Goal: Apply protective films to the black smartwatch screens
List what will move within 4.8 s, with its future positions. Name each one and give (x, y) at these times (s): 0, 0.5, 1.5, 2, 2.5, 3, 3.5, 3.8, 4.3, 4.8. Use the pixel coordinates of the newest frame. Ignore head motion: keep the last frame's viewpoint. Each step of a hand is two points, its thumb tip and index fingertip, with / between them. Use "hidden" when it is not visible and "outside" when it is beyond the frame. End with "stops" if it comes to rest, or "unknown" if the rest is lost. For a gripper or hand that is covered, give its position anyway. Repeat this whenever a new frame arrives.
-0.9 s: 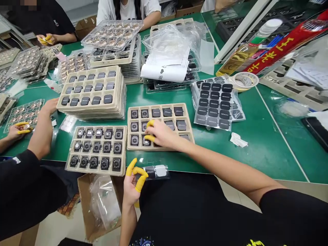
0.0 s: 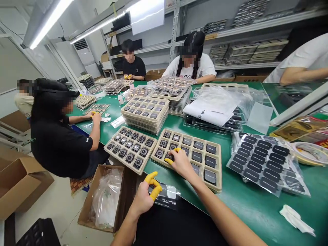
black smartwatch: (170, 157) (172, 184) (192, 190) (195, 193) (195, 192) (199, 185) (206, 189) (195, 187) stops
crumpled white wipe: (296, 220) (296, 220) (296, 220) (296, 220) (296, 220) (298, 212) (210, 198) (194, 189) (196, 185) (198, 181)
clear backing strip of films: (167, 195) (153, 197) (185, 204) (205, 209) (202, 204) (207, 198) hidden hidden hidden hidden
left hand: (160, 187)/(158, 176) (174, 197)/(174, 191) (189, 205)/(182, 186) (191, 203)/(182, 181) (189, 200)/(179, 179) (194, 203)/(184, 177) (203, 216)/(201, 189) (202, 218)/(201, 190) (197, 212)/(197, 188) (196, 213)/(195, 186)
right hand: (167, 158)/(167, 157) (169, 182)/(171, 177) (186, 189)/(184, 187) (301, 192)/(303, 197) outside (298, 217)/(296, 212) (223, 210)/(208, 204) (204, 201)/(190, 195) (207, 196)/(193, 190) (206, 190)/(196, 188)

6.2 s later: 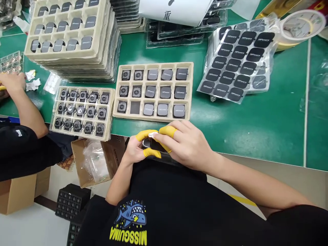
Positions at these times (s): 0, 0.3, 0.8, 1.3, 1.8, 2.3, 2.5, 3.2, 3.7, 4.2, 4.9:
black smartwatch: (153, 143) (149, 144) (151, 145) (150, 144) (152, 145) (149, 143) (149, 145) (147, 144) (145, 144) (148, 143) (150, 154)
crumpled white wipe: (153, 135) (150, 143) (166, 135) (159, 157) (156, 146) (162, 137) (149, 152) (147, 138) (146, 144) (149, 142) (221, 118)
clear backing strip of films: hidden hidden (170, 149) (162, 145) (165, 148) (167, 151) hidden hidden hidden hidden (169, 148)
left hand: (157, 160)/(156, 134) (159, 161)/(157, 135) (151, 166)/(148, 134) (152, 164)/(147, 134) (153, 166)/(151, 136) (153, 164)/(147, 134) (154, 165)/(151, 136) (154, 162)/(149, 134) (154, 163)/(150, 134) (155, 163)/(146, 133) (157, 177)/(147, 143)
right hand: (163, 141)/(156, 140) (159, 146)/(154, 145) (176, 137)/(168, 138) (169, 154)/(161, 158) (164, 148)/(157, 151) (168, 139)/(162, 142) (158, 151)/(154, 153) (155, 138)/(151, 140) (156, 144)/(149, 145) (161, 140)/(153, 141) (220, 117)/(226, 118)

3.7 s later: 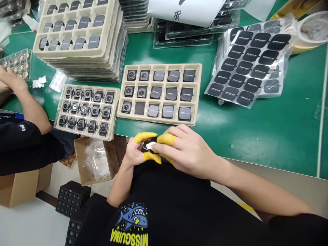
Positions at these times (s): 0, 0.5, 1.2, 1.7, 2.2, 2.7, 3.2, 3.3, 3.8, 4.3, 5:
black smartwatch: (149, 145) (152, 144) (154, 156) (152, 158) (156, 155) (156, 150) (156, 145) (156, 145) stops
crumpled white wipe: (151, 146) (153, 144) (229, 121) (234, 122) stops
clear backing strip of films: hidden hidden (174, 151) (171, 148) (165, 145) (167, 144) (169, 142) (168, 141) hidden hidden hidden
black protective film with logo: hidden hidden (164, 149) (167, 148) (170, 145) (172, 150) (173, 151) (165, 150) (157, 148) stops
left hand: (158, 165)/(154, 135) (158, 164)/(150, 134) (160, 180)/(152, 144) (156, 182)/(150, 147) (164, 176)/(153, 144) (162, 171)/(151, 139) (163, 166)/(152, 135) (164, 167)/(154, 136) (162, 165)/(152, 136) (162, 165)/(152, 136) (161, 167)/(152, 137)
right hand: (160, 146)/(154, 146) (166, 142)/(158, 143) (228, 121)/(234, 122) (179, 148)/(172, 140) (174, 144)/(169, 144) (174, 144)/(171, 147) (178, 147)/(183, 150) (169, 144)/(174, 148) (158, 142)/(162, 147) stops

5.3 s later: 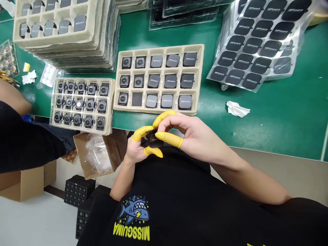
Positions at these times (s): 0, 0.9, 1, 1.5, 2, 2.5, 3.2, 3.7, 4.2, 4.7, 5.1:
black smartwatch: (154, 140) (155, 140) (154, 139) (154, 141) (136, 100) stops
black smartwatch: (139, 81) (139, 81) (139, 81) (139, 81) (139, 81) (137, 82) (142, 136) (145, 140) (145, 135) (143, 135) (149, 134)
clear backing strip of films: hidden hidden hidden (169, 150) (149, 142) (148, 143) (156, 149) (163, 154) (163, 147) (162, 145) (166, 144)
black protective film with logo: (155, 141) (156, 141) (154, 139) (154, 141) (136, 100) stops
small clear screen film: hidden hidden hidden hidden hidden hidden hidden (146, 139) (167, 132) outside outside
left hand: (161, 158)/(150, 128) (161, 159)/(151, 129) (160, 159)/(152, 130) (158, 159)/(153, 133) (138, 149)/(127, 127) (139, 147)/(128, 130) (146, 144)/(145, 134) (152, 149)/(146, 127) (149, 146)/(141, 128) (148, 141)/(138, 125) (153, 141)/(143, 125)
right hand: (155, 135)/(160, 139) (156, 134)/(159, 135) (156, 136)/(157, 129) (154, 136)/(152, 138) (137, 95)/(136, 97) (132, 83)/(139, 80) (138, 142)/(138, 136) (146, 134)/(147, 134) (174, 126)/(178, 130) outside outside

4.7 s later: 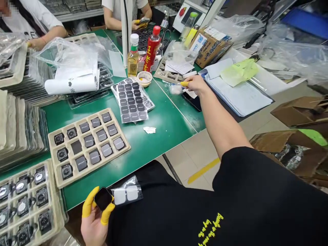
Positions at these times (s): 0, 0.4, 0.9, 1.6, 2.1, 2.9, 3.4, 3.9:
black smartwatch: (103, 199) (108, 193) (110, 189) (111, 201) (109, 200) (107, 201) (105, 203) (100, 208)
crumpled white wipe: (150, 130) (150, 130) (148, 134) (103, 197) (106, 199) (102, 199) (105, 199) (114, 199)
clear backing strip of films: (127, 193) (130, 190) (133, 189) (135, 206) (135, 208) (133, 206) (131, 210) (126, 218)
left hand: (111, 201)/(97, 190) (116, 198)/(101, 186) (121, 200)/(107, 180) (124, 212)/(112, 184) (121, 215)/(111, 185) (119, 214)/(110, 185) (119, 217)/(108, 187) (113, 225)/(104, 191)
right hand: (178, 85)/(183, 85) (176, 86)/(177, 85) (150, 135)/(146, 136) (116, 196)/(110, 200) (117, 197)/(111, 202) (113, 194)/(108, 198) (115, 195)/(109, 202) (121, 192)/(117, 200)

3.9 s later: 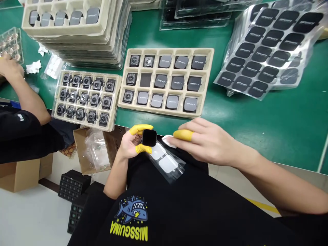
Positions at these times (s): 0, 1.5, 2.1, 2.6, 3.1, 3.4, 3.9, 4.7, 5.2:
black smartwatch: (149, 137) (144, 131) (141, 132) (141, 134) (145, 136) (147, 135) (147, 134) (147, 137) (145, 136)
crumpled white wipe: (168, 141) (154, 132) (151, 131) (157, 123) (145, 139) (141, 131) (143, 129) (143, 143) (249, 113)
clear backing strip of films: (165, 161) (161, 145) (160, 146) (162, 148) (163, 152) (164, 151) (164, 150) (164, 156) (167, 141)
left hand: (152, 156)/(152, 128) (148, 148)/(143, 123) (147, 148)/(141, 123) (145, 151)/(140, 125) (150, 156)/(146, 126) (151, 152)/(147, 125) (152, 151)/(148, 126) (153, 154)/(149, 128) (147, 155)/(142, 125)
right hand: (175, 141)/(165, 144) (163, 132)/(155, 132) (163, 131)/(153, 131) (165, 121)/(156, 121) (156, 138)/(148, 139) (154, 130)/(147, 132) (154, 129)/(148, 130) (155, 140)/(148, 142) (249, 114)/(249, 112)

